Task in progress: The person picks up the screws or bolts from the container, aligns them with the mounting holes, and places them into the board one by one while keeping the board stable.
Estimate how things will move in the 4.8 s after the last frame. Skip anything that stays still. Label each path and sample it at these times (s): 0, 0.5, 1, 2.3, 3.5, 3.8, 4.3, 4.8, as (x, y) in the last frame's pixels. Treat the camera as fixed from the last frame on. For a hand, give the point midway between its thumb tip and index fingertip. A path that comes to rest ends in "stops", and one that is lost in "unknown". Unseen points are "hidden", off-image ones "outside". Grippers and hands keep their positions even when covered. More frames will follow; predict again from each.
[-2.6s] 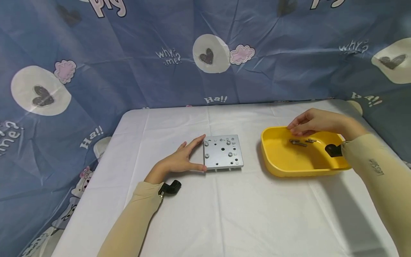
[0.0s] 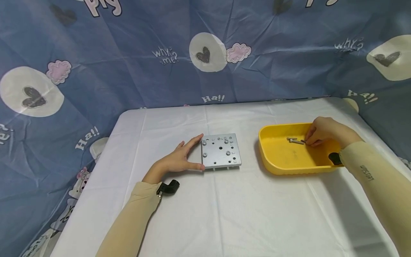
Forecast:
small silver screw: (304, 141) (304, 141) (304, 141) (303, 141) (303, 133) (297, 129) (282, 126) (269, 126)
right hand: (305, 144) (304, 144) (304, 144) (303, 144) (302, 135) (295, 131) (281, 127) (267, 126)

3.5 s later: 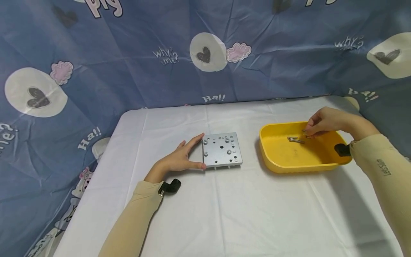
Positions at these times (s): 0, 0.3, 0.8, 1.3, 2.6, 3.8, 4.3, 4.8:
small silver screw: (304, 132) (297, 128) (283, 125) (270, 125) (245, 125) (225, 132) (218, 135) (214, 137)
right hand: (303, 134) (296, 130) (282, 126) (268, 125) (244, 125) (224, 131) (217, 134) (212, 136)

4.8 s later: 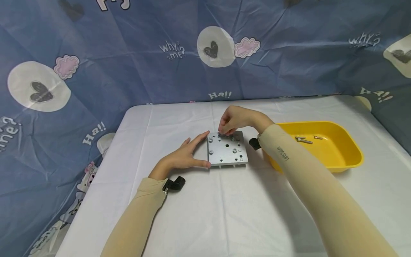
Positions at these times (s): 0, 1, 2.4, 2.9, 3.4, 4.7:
small silver screw: (219, 134) (213, 135) stops
right hand: (217, 133) (211, 134) stops

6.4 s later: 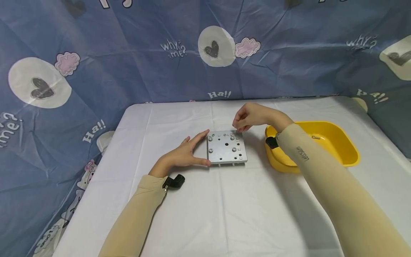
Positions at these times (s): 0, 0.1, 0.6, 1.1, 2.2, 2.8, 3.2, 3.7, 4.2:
right hand: (231, 127) (233, 126) (245, 126) (255, 125) (280, 128) (296, 134) (304, 135) (311, 138) unknown

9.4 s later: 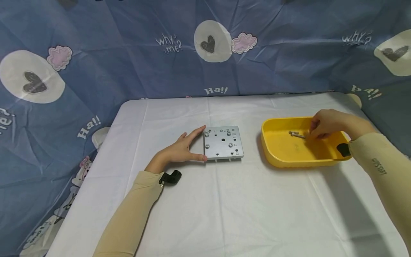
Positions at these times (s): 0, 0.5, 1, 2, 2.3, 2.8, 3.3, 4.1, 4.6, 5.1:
small silver screw: (308, 136) (306, 131) (300, 130) (278, 128) (270, 126) (257, 128) (248, 128) (235, 127) (227, 130) (222, 132)
right hand: (308, 137) (307, 134) (299, 132) (277, 128) (269, 127) (255, 127) (246, 126) (232, 127) (225, 128) (220, 131)

